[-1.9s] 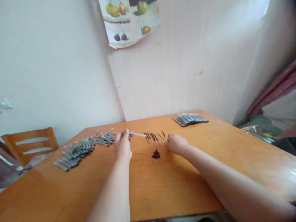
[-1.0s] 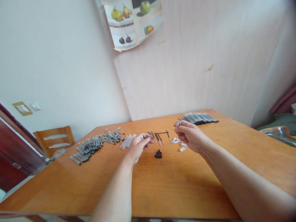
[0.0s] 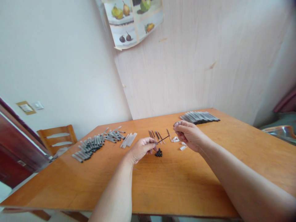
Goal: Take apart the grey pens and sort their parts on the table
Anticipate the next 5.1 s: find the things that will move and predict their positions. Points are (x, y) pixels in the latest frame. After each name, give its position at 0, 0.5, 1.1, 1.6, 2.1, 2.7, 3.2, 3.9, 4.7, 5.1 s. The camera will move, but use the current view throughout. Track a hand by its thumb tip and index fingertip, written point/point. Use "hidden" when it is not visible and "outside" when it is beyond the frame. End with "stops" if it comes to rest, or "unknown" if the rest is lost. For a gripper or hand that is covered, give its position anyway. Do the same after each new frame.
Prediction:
small black pen end plug: hidden hidden hidden (161, 152) (163, 153) (162, 141) (161, 143) stops
left hand: (156, 145)/(158, 144) (155, 143)/(158, 144) (151, 139)/(154, 140) (151, 139)/(152, 139) (151, 140)/(152, 140) (156, 144)/(157, 145) (158, 146)/(159, 147) (159, 147)/(160, 148) stops
right hand: (174, 129)/(176, 128) (168, 131)/(171, 132) (167, 149)/(165, 148) (166, 154)/(161, 155) (167, 155)/(165, 156) (164, 142)/(164, 143) (163, 144)/(163, 143) (163, 145)/(162, 145) (163, 144)/(165, 148) (161, 140)/(166, 150)

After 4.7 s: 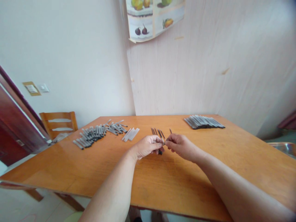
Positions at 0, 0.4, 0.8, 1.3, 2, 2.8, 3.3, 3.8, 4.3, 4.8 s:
grey translucent pen barrel: (156, 146) (157, 145) (157, 145) (156, 141) (157, 135) (156, 133) (157, 133) (157, 132) (154, 131) (151, 130)
small black pen end plug: (164, 143) (165, 142) (165, 143) (155, 128) (151, 128) (149, 127) (149, 126) (149, 125) (144, 122) (142, 121)
left hand: (164, 145)/(164, 146) (164, 144)/(165, 145) (165, 144)/(165, 145) (156, 132)/(158, 131) (151, 129)/(152, 129) (149, 129)/(149, 127) (148, 128)/(148, 127) (149, 128)/(150, 125) (154, 130)/(156, 131) (151, 129)/(152, 129)

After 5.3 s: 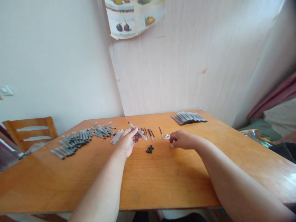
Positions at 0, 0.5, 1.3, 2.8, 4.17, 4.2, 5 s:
grey translucent pen barrel: (138, 131) (138, 131) (139, 130) (143, 132) (149, 135) (149, 135) (154, 128)
small black pen end plug: (129, 122) (129, 122) (126, 126) (129, 129) hidden hidden hidden
clear pen cap: (173, 145) (165, 138) (155, 135) (154, 136) hidden hidden hidden
left hand: (138, 129)/(139, 129) (138, 129)/(139, 130) (139, 129)/(138, 130) (144, 132)/(143, 133) (147, 137)/(151, 134) (146, 137)/(151, 134) (141, 134)/(141, 127)
right hand: (175, 146)/(172, 144) (166, 141)/(165, 139) (157, 136)/(158, 137) (156, 136)/(159, 136) (157, 134)/(159, 138) (157, 134)/(159, 138) (164, 132)/(164, 135)

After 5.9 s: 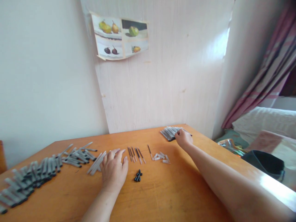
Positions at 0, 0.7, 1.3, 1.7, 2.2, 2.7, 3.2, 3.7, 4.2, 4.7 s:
grey translucent pen barrel: hidden hidden hidden (108, 161) (108, 161) (108, 161) (110, 153) (118, 149) (126, 145) (108, 146)
left hand: (125, 158)/(125, 151) (125, 158)/(125, 153) (116, 155)/(117, 151) (100, 159)/(100, 157) (105, 167)/(104, 166) (108, 167)/(105, 167) (106, 163)/(104, 163) (115, 159)/(116, 153) (131, 154)/(130, 145) (113, 150)/(113, 143)
right hand: (177, 134)/(178, 136) (176, 135)/(177, 137) (180, 132)/(179, 133) (166, 135)/(168, 136) (165, 136)/(167, 137) stops

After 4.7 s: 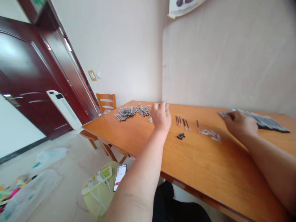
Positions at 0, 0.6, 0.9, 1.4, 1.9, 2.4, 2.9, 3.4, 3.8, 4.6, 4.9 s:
grey translucent pen barrel: (163, 104) (164, 107) (165, 109) (165, 109) (166, 110) (167, 110) (168, 110) (168, 111) (169, 111) (173, 115) (175, 116)
black ink refill: (198, 126) (198, 126) (198, 126) (198, 126) (198, 126) (192, 124) (190, 125) (190, 125) (197, 111) (197, 104) (193, 105)
left hand: (167, 107)/(166, 102) (166, 109)/(165, 105) (167, 110)/(165, 107) (166, 111)/(165, 109) (168, 112)/(166, 110) (169, 112)/(168, 112) (169, 113)/(169, 113) (170, 113)/(169, 114) (171, 113)/(170, 114) (177, 114)/(177, 115) (180, 115)/(182, 116)
right hand: (224, 116)/(228, 117) (224, 114)/(224, 116) (216, 118)/(214, 119) (202, 124)/(201, 126) (199, 125)/(197, 126) (192, 129)/(196, 129) (196, 128)/(197, 130) (197, 127)/(198, 129) (202, 116)/(202, 119) (211, 98)/(205, 99) (207, 98)/(202, 101)

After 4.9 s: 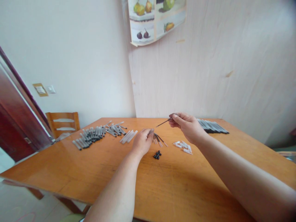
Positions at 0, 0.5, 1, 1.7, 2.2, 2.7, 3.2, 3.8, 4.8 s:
grey translucent pen barrel: (150, 134) (151, 135) (153, 136) (153, 138) (153, 139) (152, 138) (152, 138) (153, 138) (156, 141)
black ink refill: (164, 123) (161, 126) (155, 133) hidden hidden hidden hidden hidden hidden
small black pen end plug: hidden hidden hidden hidden hidden hidden (160, 152) (165, 142) (164, 134)
left hand: (154, 133)/(156, 133) (155, 134)/(158, 133) (158, 137)/(161, 135) (157, 134)/(160, 135) (157, 133)/(159, 134) (156, 133)/(158, 134) (156, 133)/(157, 134) (157, 134)/(158, 134) (161, 138)/(162, 141)
right hand: (174, 116)/(171, 118) (171, 119)/(169, 120) (165, 125)/(166, 126) (164, 132)/(157, 131) (169, 130)/(164, 127) (170, 143)/(167, 144) (163, 156)/(162, 154) (168, 144)/(167, 143) (168, 135)/(165, 133)

